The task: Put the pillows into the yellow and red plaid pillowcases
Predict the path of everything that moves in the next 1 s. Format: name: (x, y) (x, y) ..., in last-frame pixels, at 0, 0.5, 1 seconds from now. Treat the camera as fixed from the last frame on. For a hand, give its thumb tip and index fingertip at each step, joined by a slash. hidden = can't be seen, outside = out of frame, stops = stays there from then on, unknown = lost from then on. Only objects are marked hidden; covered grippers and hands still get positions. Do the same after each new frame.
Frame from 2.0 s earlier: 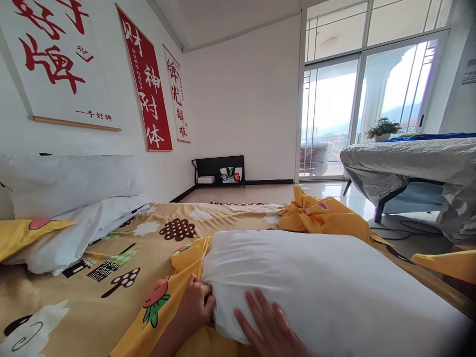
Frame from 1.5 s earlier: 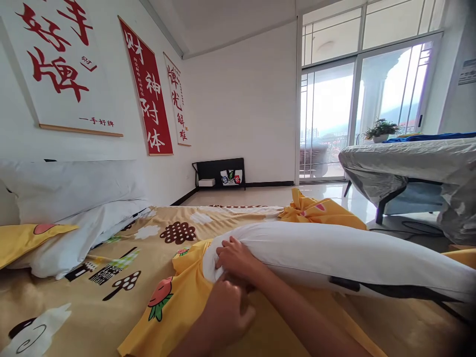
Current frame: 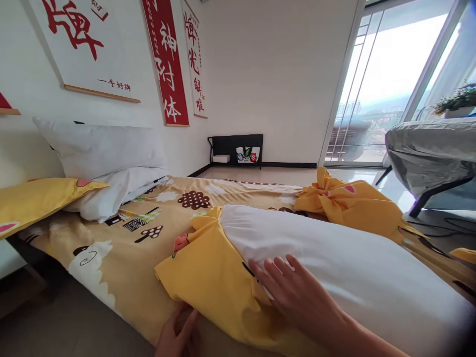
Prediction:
white pillow: (335, 273) (316, 264) (304, 253)
left hand: (196, 309)/(200, 309) (235, 306)/(235, 327) (154, 296)/(155, 314)
right hand: (270, 278)/(253, 262) (250, 283)/(248, 291) (265, 288)/(257, 293)

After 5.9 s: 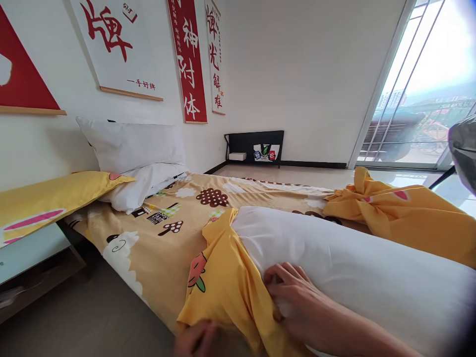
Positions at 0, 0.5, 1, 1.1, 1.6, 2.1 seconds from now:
white pillow: (350, 273) (429, 307) stops
yellow pillowcase with carrot print: (227, 288) (237, 289) (243, 283) (245, 282) (229, 282) (229, 280)
right hand: (282, 317)/(273, 314) (261, 272)/(257, 271) (278, 277)/(271, 267) (291, 273)/(282, 264) (219, 262)/(223, 256) (224, 255)/(234, 262)

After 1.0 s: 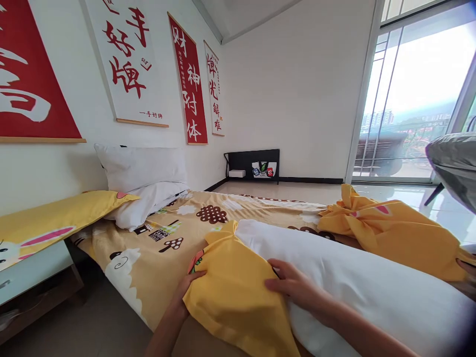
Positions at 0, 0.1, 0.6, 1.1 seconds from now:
yellow pillowcase with carrot print: (237, 293) (238, 291) (224, 292) (225, 291)
left hand: (208, 272)/(213, 267) (204, 269)/(209, 264) (194, 264)/(205, 258) (187, 300)/(188, 277)
right hand: (264, 282)/(260, 275) (274, 278)/(269, 273) (215, 270)/(218, 265) (220, 265)/(229, 273)

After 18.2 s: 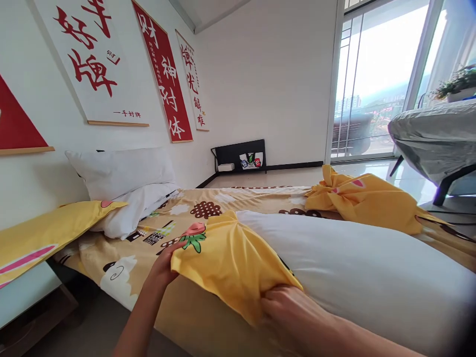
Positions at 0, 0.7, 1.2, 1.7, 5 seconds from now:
yellow pillowcase with carrot print: (227, 263) (232, 285) (254, 251) (244, 273) (202, 268)
left hand: (189, 249)/(195, 244) (217, 260)/(213, 260) (211, 205)/(209, 203) unknown
right hand: (263, 308)/(267, 317) (260, 298)/(253, 291) (291, 242)/(282, 234) (296, 292)/(286, 275) unknown

